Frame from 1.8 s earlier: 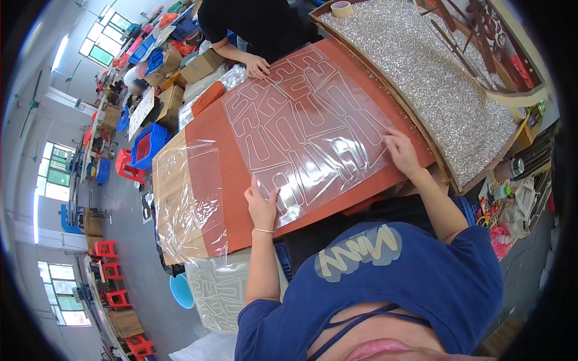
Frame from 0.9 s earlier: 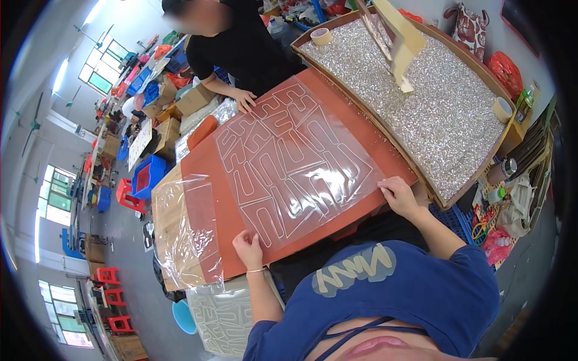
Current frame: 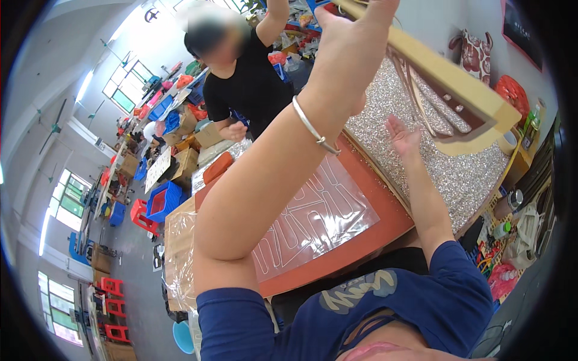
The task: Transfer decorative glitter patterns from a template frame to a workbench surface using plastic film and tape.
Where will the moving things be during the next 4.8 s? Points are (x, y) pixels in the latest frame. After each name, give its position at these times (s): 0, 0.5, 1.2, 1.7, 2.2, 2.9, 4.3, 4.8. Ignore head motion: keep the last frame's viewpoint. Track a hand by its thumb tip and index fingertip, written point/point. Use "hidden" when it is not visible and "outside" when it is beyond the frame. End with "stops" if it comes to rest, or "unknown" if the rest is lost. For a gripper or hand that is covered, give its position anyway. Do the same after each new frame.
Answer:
tape-bordered template sheet with brown shapes: (433, 86) (318, 157) (294, 205) (297, 204) (303, 207) (301, 213) (306, 226) (310, 225)
left hand: outside/(348, 17) (256, 185)/(264, 164) (225, 257)/(236, 226) (236, 262)/(231, 232) (240, 258)/(242, 250) (242, 259)/(244, 258) (244, 273)/(245, 270) (249, 273)/(249, 271)
right hand: (419, 124)/(396, 118) (421, 124)/(399, 117) (376, 177)/(359, 173) (372, 182)/(362, 163) (376, 189)/(371, 182) (381, 201)/(379, 200) (388, 214)/(384, 212) (388, 220)/(384, 216)

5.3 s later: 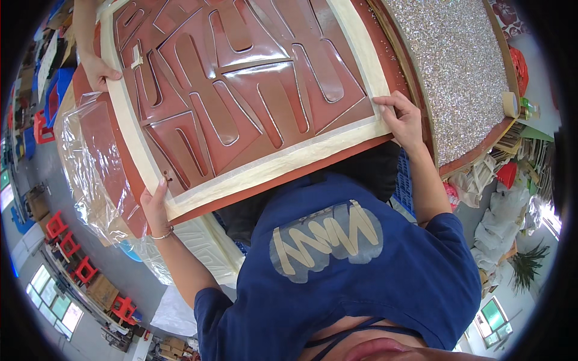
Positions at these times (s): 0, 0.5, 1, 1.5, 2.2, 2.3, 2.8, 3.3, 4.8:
tape-bordered template sheet with brown shapes: (241, 79) (239, 79) (236, 84) (233, 81) (236, 80) (236, 81) (230, 80) (229, 78) (223, 62)
left hand: (162, 180)/(163, 173) (165, 178)/(163, 171) (170, 177)/(168, 172) (168, 178)/(166, 169) (167, 176)/(165, 168) (166, 176)/(164, 169) (174, 186)/(175, 184) (175, 184)/(177, 183) (173, 136)/(149, 126)
right hand: (382, 108)/(376, 100) (382, 106)/(375, 100) (385, 103)/(378, 97) (383, 105)/(376, 98) (381, 105)/(375, 97) (380, 105)/(373, 96) (382, 103)/(373, 95) (381, 92)/(375, 82) outside

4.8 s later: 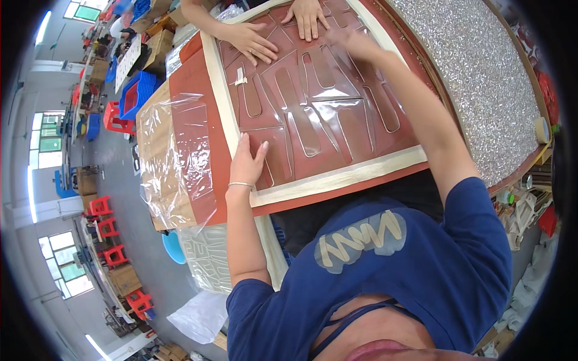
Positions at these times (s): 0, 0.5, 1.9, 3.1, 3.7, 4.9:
clear plastic film with glitter outlines: (307, 99) (307, 99) (307, 99) (363, 65) (497, 45) (466, 46)
tape-bordered template sheet with brown shapes: (309, 99) (309, 99) (309, 99) (326, 56) (484, 35) (466, 46)
roll of masking tape: (542, 130) (542, 130) (542, 130) (542, 130) (542, 130) (514, 92)
left hand: (264, 143)/(242, 132) (256, 100)/(232, 96) (259, 146)/(238, 136) (314, 202)/(281, 141) (509, 109)/(511, 93) (474, 133)/(477, 95)
right hand: (332, 34)/(347, 17) (318, 51)/(332, 22) (373, 143)/(386, 104) (363, 215)/(368, 178) (513, 116)/(508, 119) (505, 101)/(507, 101)

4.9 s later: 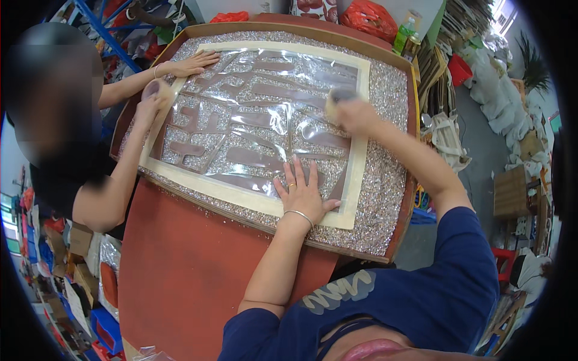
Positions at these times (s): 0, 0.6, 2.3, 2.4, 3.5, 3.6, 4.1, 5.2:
roll of masking tape: (341, 105) (355, 73) (315, 59) (312, 58) (264, 63) (254, 76) (280, 92) (224, 108)
right hand: (341, 121)/(343, 118) (335, 92)/(342, 96) (301, 75)/(314, 77) (295, 77)/(308, 79) (257, 80)/(270, 81) (246, 97)/(258, 96) (281, 109)/(294, 106) (227, 127)/(240, 124)

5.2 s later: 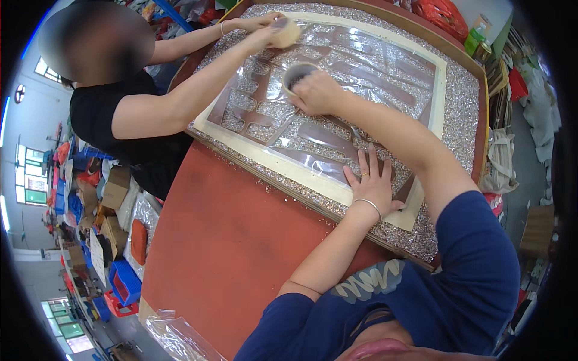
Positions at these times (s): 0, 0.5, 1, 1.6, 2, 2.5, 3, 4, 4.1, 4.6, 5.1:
roll of masking tape: (302, 81) (293, 112) (294, 126) (327, 111) (415, 140) (367, 106) (348, 97) (389, 120) (396, 158) (381, 174) (320, 128)
right hand: (295, 101)/(309, 99) (296, 135)/(306, 126) (297, 154)/(307, 142) (324, 136)/(331, 130) (406, 153)/(416, 148) (363, 119)/(370, 116) (342, 119)/(349, 116) (387, 142)/(394, 139) (392, 177)/(398, 173) (379, 198)/(385, 193) (329, 157)/(335, 151)

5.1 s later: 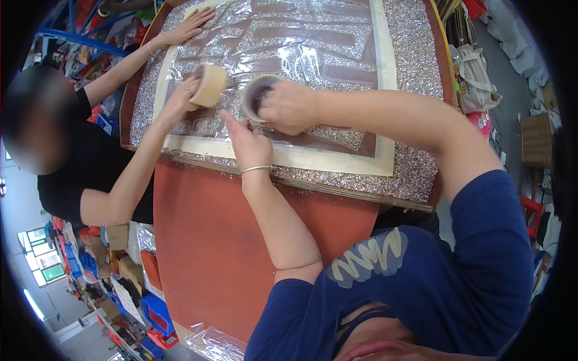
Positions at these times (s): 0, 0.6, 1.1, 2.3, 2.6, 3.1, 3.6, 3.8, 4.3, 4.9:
roll of masking tape: (264, 98) (353, 95) (350, 102) (336, 8) (290, 92) (252, 107) (267, 5) outside (352, 17) (332, 17)
left hand: (261, 130)/(226, 110) (309, 137)/(259, 102) (308, 138)/(255, 108) (373, 153)/(351, 124) (367, 137)/(350, 109) (371, 141)/(353, 106) (369, 143)/(349, 107) (369, 141)/(348, 105) (368, 143)/(346, 106) (365, 145)/(342, 109)
right hand: (282, 124)/(287, 116) (360, 112)/(366, 109) (355, 115)/(362, 109) (324, 27)/(330, 28) (296, 93)/(303, 88) (259, 113)/(266, 108) (257, 16)/(270, 19) (319, 7)/(331, 14) (339, 19)/(355, 26) (324, 15)/(338, 20)

